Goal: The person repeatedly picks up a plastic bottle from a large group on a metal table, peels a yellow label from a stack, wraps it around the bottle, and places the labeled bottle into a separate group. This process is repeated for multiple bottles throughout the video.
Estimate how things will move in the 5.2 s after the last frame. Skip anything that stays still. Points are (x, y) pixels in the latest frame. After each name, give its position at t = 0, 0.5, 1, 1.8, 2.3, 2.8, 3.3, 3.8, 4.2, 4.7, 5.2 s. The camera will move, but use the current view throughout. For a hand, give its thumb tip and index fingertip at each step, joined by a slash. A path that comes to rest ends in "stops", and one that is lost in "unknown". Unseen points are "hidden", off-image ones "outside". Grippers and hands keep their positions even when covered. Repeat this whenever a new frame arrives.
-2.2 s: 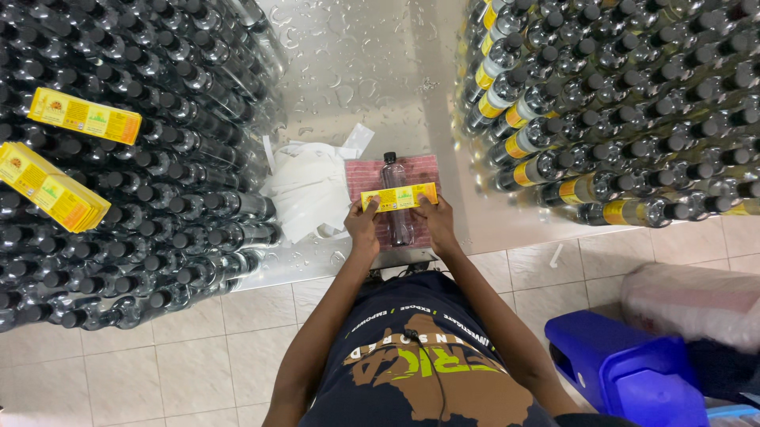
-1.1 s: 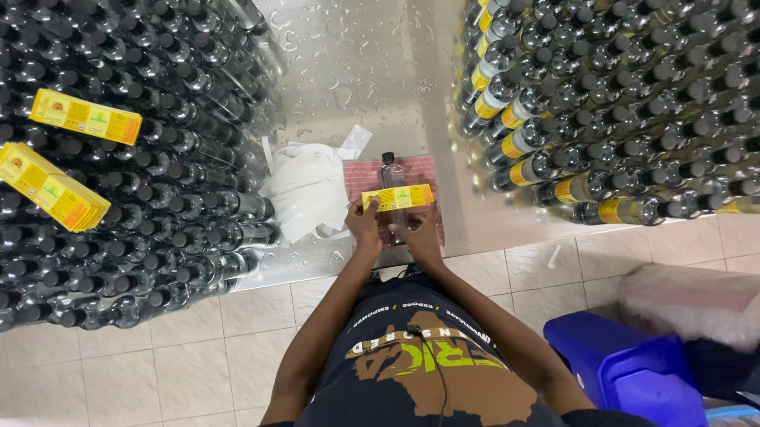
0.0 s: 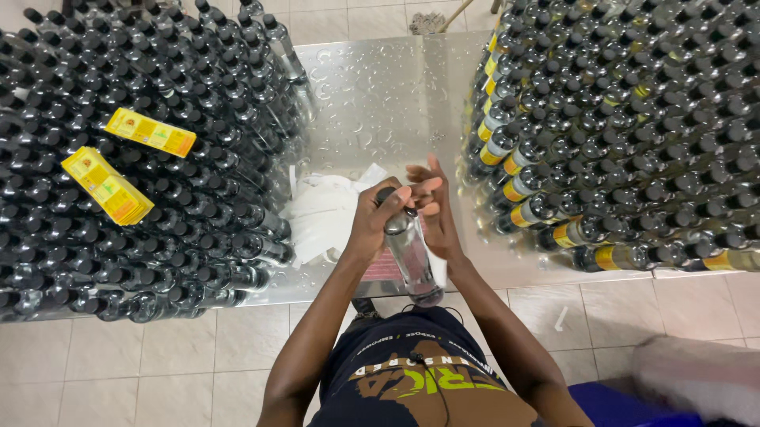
clear plastic bottle with black cap: (407, 246) (409, 227) (401, 216) (408, 224) (387, 213) (393, 205) (419, 212) (427, 163) (468, 32) (485, 24) (488, 17)
yellow label: (407, 240) (411, 233) (415, 225) (409, 224) (395, 224) (398, 215) (418, 220) (423, 170) (468, 34) (486, 24) (487, 22)
left hand: (407, 190)/(412, 207) (411, 175)/(415, 195) (387, 162)/(391, 183) (406, 190)/(406, 187) (359, 183)/(369, 190) (358, 177)/(384, 188) (426, 228)/(403, 190) (427, 200)/(398, 159) (350, 257)/(329, 247) (322, 263)/(319, 258) (272, 242)/(280, 235)
right hand: (432, 197)/(433, 157) (410, 218)/(449, 160) (409, 243)/(436, 183) (415, 269)/(392, 266) (387, 257)/(410, 214) (381, 259)/(415, 208) (441, 225)/(445, 208) (437, 148)/(441, 137) (479, 13)/(486, 11) outside (284, 52)/(282, 11)

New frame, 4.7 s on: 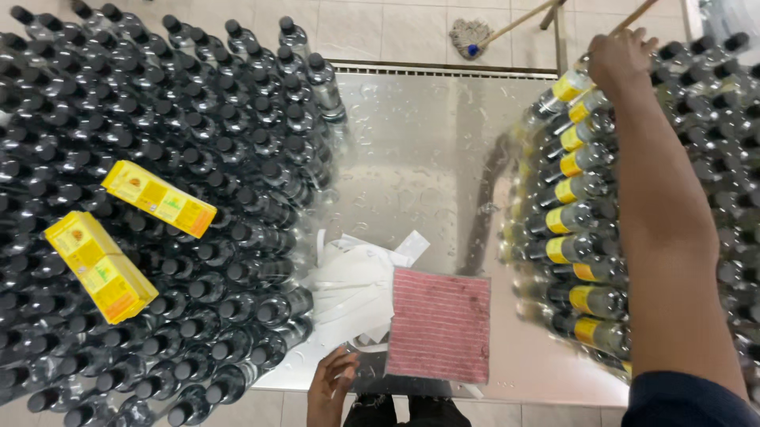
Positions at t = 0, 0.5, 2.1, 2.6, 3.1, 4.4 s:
clear plastic bottle with black cap: (327, 89) (325, 91) (456, 367) stops
left hand: (349, 364)/(344, 347) (302, 378)/(311, 362) outside unknown
right hand: (604, 54)/(598, 54) (328, 99)/(330, 50) (470, 306)/(490, 274) (539, 359)/(555, 337) (560, 376)/(549, 396) outside/(520, 410)

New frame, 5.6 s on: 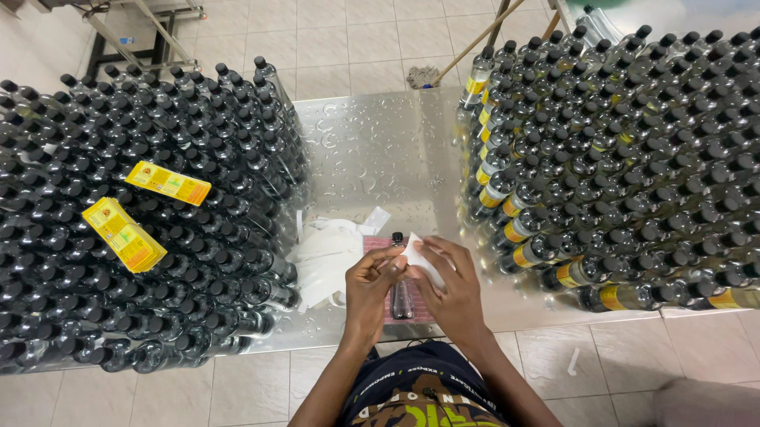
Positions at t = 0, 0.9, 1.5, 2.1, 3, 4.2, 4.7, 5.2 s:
yellow label: (422, 260) (430, 273) (419, 256) (398, 274) (414, 262) (400, 272) (401, 269) (403, 259)
left hand: (401, 260)/(401, 250) (420, 257)/(412, 245) (403, 264)/(404, 243) (381, 257)/(373, 236) (422, 277)/(412, 247) (387, 254)/(381, 240) (401, 258)/(400, 247) (363, 242)/(374, 239)
right hand: (413, 267)/(418, 243) (426, 259)/(425, 248) (436, 257)/(431, 255) (458, 261)/(454, 252) (427, 256)/(423, 249) (410, 266)/(405, 257) (411, 264)/(405, 255) (426, 259)/(421, 249)

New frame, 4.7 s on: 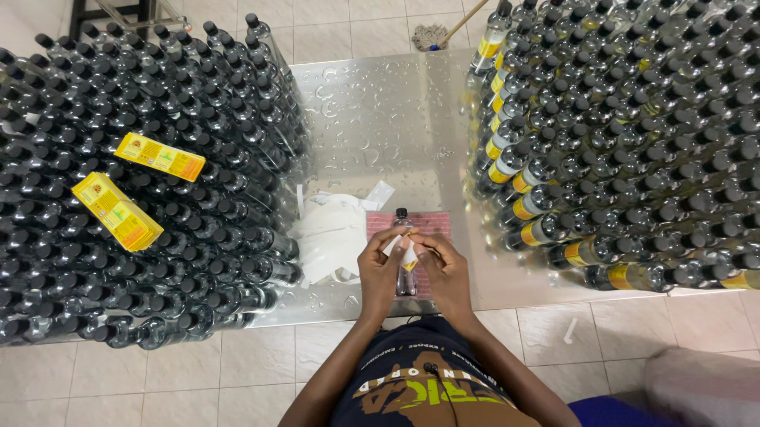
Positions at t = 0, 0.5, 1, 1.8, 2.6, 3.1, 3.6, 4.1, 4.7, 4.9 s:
yellow label: (406, 253) (408, 241) (471, 227) (397, 255) (406, 267) (408, 256) stops
white label backing paper: hidden (384, 239) (329, 251) (330, 240) stops
left hand: (406, 241)/(406, 230) (366, 221)/(378, 219) (298, 255)/(295, 248) (390, 255)/(386, 254) (395, 266)/(394, 268) (393, 256)/(388, 259) stops
right hand: (417, 247)/(410, 238) (432, 241)/(427, 231) (495, 226)/(490, 217) (430, 282)/(416, 279) (419, 270)/(422, 267) (418, 252)/(423, 252) stops

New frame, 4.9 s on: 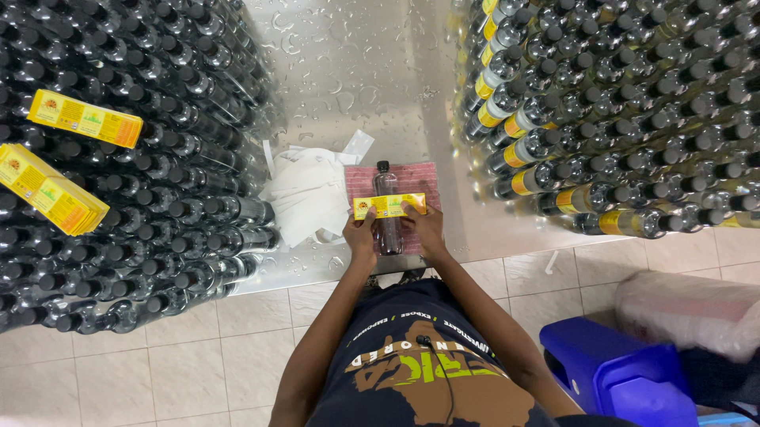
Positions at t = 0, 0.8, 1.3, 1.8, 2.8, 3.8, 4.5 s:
clear plastic bottle with black cap: (387, 209) (382, 202) (390, 245) (400, 225) (394, 212) (388, 191) (412, 213)
yellow label: (389, 206) (384, 200) (397, 238) (396, 226) (393, 205) (390, 193) (412, 214)
left hand: (376, 207)/(371, 212) (292, 202)/(318, 178) (376, 189)/(370, 204) (408, 171)/(408, 199) (402, 164)/(393, 159) (369, 172)/(377, 152) (417, 223)/(414, 169)
right hand: (401, 201)/(409, 200) (408, 245)/(426, 190) (443, 222)/(423, 170) (407, 229)/(451, 152) (414, 273)/(390, 269) (387, 249)/(389, 221) (420, 147)/(421, 150)

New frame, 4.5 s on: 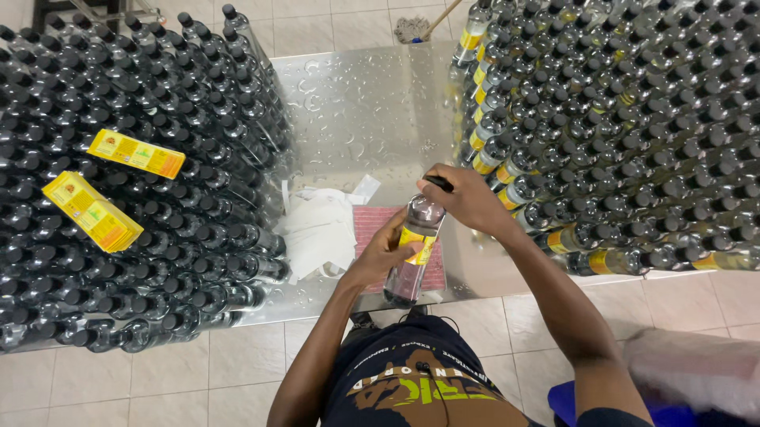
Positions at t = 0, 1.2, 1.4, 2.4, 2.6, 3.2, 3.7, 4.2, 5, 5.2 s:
clear plastic bottle with black cap: (416, 243) (469, 55) (475, 59) stops
yellow label: (416, 246) (467, 58) (474, 62) stops
clear plastic bottle with black cap: hidden hidden hidden (336, 143) (392, 204) (404, 245) (412, 252) stops
yellow label: hidden hidden hidden (141, 158) (148, 160) (344, 211) (420, 233) (425, 235) (423, 237) (428, 248)
left hand: (420, 252)/(417, 205) (335, 292)/(329, 274) (320, 289)/(320, 273) (181, 181)/(180, 176) (170, 171)/(173, 170) (305, 218)/(294, 204) (403, 237)/(395, 225) (413, 236)/(407, 224) (417, 242)/(415, 226) (419, 244)/(420, 227)
right hand: (423, 184)/(424, 187) (475, 27)/(484, 28) (474, 28)/(482, 18) (320, 152)/(346, 130) (377, 199)/(400, 197) (399, 237)/(419, 215) (410, 245)/(417, 219) (423, 247)/(422, 225) (431, 235)/(426, 224) (426, 235)/(422, 231)

